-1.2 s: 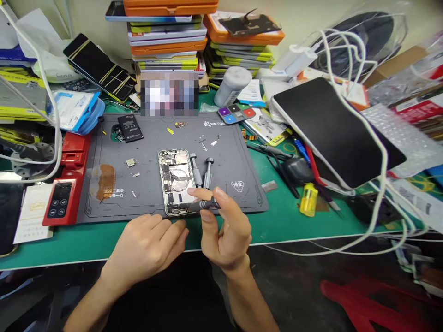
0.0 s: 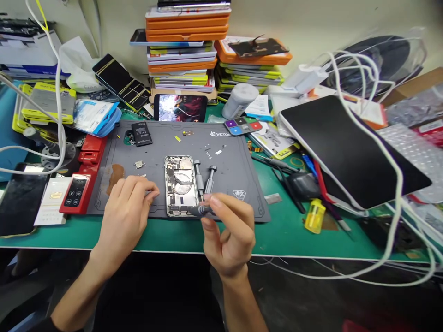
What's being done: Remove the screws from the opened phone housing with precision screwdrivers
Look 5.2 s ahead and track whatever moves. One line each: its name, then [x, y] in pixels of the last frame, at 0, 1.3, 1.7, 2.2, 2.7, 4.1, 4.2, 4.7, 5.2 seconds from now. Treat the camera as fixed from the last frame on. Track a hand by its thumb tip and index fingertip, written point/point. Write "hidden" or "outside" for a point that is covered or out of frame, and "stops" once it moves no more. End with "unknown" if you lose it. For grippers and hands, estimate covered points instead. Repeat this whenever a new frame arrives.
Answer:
grey precision screwdriver: [203, 210] [200, 202] [200, 207] [201, 214] [204, 211] [219, 202] [218, 203] stops
left hand: [152, 192]/[154, 192] [165, 207]/[158, 226] [179, 218]/[166, 227] [175, 215]/[178, 221] [164, 213]/[160, 228] [180, 221]/[191, 216] [180, 221]/[191, 217] [183, 227]/[187, 225] [181, 225]/[189, 223]
right hand: [206, 212]/[211, 201] [201, 208]/[203, 196] unknown

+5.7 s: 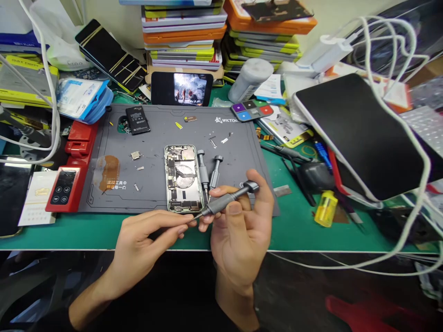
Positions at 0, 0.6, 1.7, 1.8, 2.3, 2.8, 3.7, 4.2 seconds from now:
grey precision screwdriver: [224, 201] [221, 203] [220, 205] [220, 204] [246, 214] [230, 205] [226, 210] [233, 209]
left hand: [182, 227]/[193, 220] [181, 228]/[192, 226] [181, 230]/[193, 231] [182, 231]/[195, 231] [159, 211]/[164, 242] [166, 215]/[168, 248] [171, 222]/[172, 252] [122, 190]/[122, 179]
right hand: [232, 200]/[249, 174] [229, 201]/[246, 173] [227, 205]/[245, 173] [227, 204]/[244, 173] [229, 217]/[297, 221] [220, 211]/[255, 196] [225, 215]/[258, 205] [221, 205]/[248, 196]

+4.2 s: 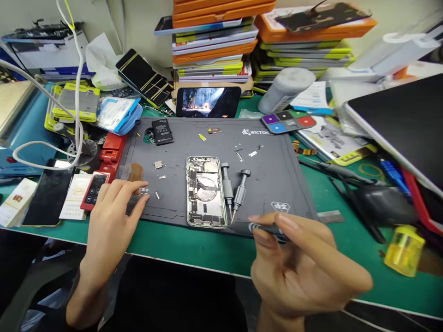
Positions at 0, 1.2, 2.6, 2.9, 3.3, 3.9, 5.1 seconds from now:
grey precision screwdriver: [262, 229] [262, 229] [264, 220] [265, 217] [227, 211] [205, 224] [240, 241]
small silver metal plate: [159, 164] hidden [195, 205] [193, 205] stops
left hand: [144, 195]/[145, 185] [175, 200]/[179, 191] [185, 218]/[197, 208] [186, 218]/[194, 207] [186, 221]/[193, 207] [182, 220]/[190, 209] [165, 215]/[172, 204]
right hand: [247, 223]/[281, 217] [254, 231]/[289, 218] [249, 224]/[295, 208] [250, 224]/[286, 196] [215, 210]/[212, 187] [210, 208]/[198, 199] [225, 212]/[219, 202]

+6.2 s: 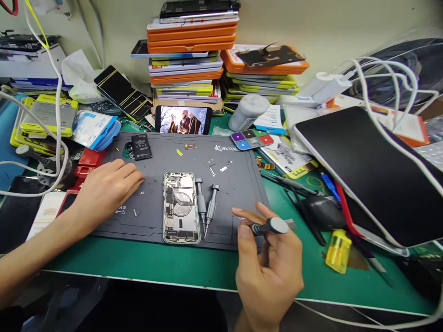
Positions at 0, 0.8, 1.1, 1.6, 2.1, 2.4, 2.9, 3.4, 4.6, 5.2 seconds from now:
grey precision screwdriver: [264, 228] [274, 236] [240, 207] [210, 204] stops
dark grey precision screwdriver: [211, 207] [211, 207] [211, 207] [211, 207] [213, 202] [238, 213] [215, 232] [210, 230] [207, 231] [206, 233]
left hand: [143, 181]/[138, 181] [175, 244]/[178, 246] [166, 244]/[170, 252] [163, 245]/[160, 263] [165, 246]/[162, 262] [173, 252]/[167, 259] [166, 245]/[174, 246] [163, 242]/[177, 240] [164, 242]/[176, 241] [163, 244]/[172, 241]
right hand: [240, 226]/[256, 206] [271, 230]/[324, 207] [232, 204]/[244, 189] [206, 196]/[220, 206] [208, 197]/[215, 203] [235, 211]/[236, 205] [225, 230]/[234, 204] [218, 231]/[231, 201] [215, 231]/[226, 201] [212, 235]/[227, 207]

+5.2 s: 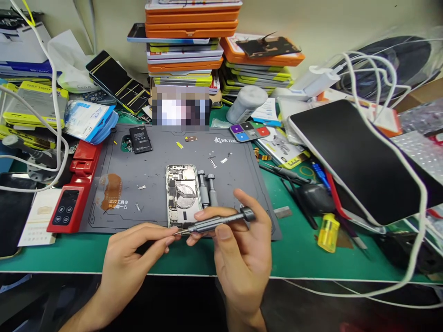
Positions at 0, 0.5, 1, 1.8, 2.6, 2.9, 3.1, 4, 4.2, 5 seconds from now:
dark grey precision screwdriver: [216, 222] [215, 231] [205, 225] [191, 216] [186, 218] [184, 219] [183, 219] [187, 222] [185, 218] [208, 187]
left hand: [169, 237]/[179, 233] [170, 236]/[179, 234] [155, 234]/[165, 222] [165, 232]/[172, 214] [165, 232]/[169, 215] [165, 231]/[172, 215] [166, 231]/[175, 212] [167, 231]/[174, 212] [167, 231]/[173, 213] [152, 227]/[160, 210]
right hand: [221, 224]/[237, 195] [214, 235]/[238, 205] unknown

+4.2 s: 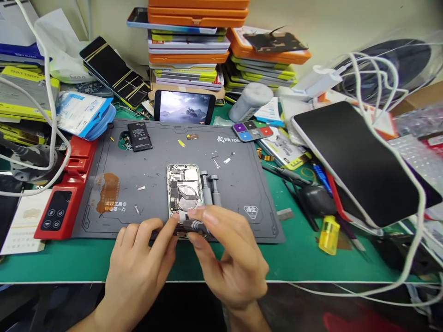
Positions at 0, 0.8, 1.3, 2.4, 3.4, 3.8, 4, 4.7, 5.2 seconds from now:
dark grey precision screwdriver: [195, 226] [214, 189] [212, 195] stops
grey precision screwdriver: [206, 192] [206, 192] [205, 190] [281, 219] [225, 225] [223, 224] [221, 224] [219, 225] [226, 226]
left hand: [169, 235]/[175, 217] [154, 232]/[163, 214] [137, 175]/[133, 178] [170, 241]/[164, 257] [172, 245]/[185, 244] [173, 246]/[184, 245] [173, 247]/[185, 248] [175, 249]/[185, 252] [178, 251]/[187, 250]
right hand: [200, 231]/[206, 216] [214, 199]/[214, 199] [203, 198]/[210, 199] [260, 220]/[340, 187] [226, 225]/[244, 189] [224, 224]/[243, 187] [223, 225]/[240, 189] [223, 224]/[237, 188] [233, 225]/[249, 187]

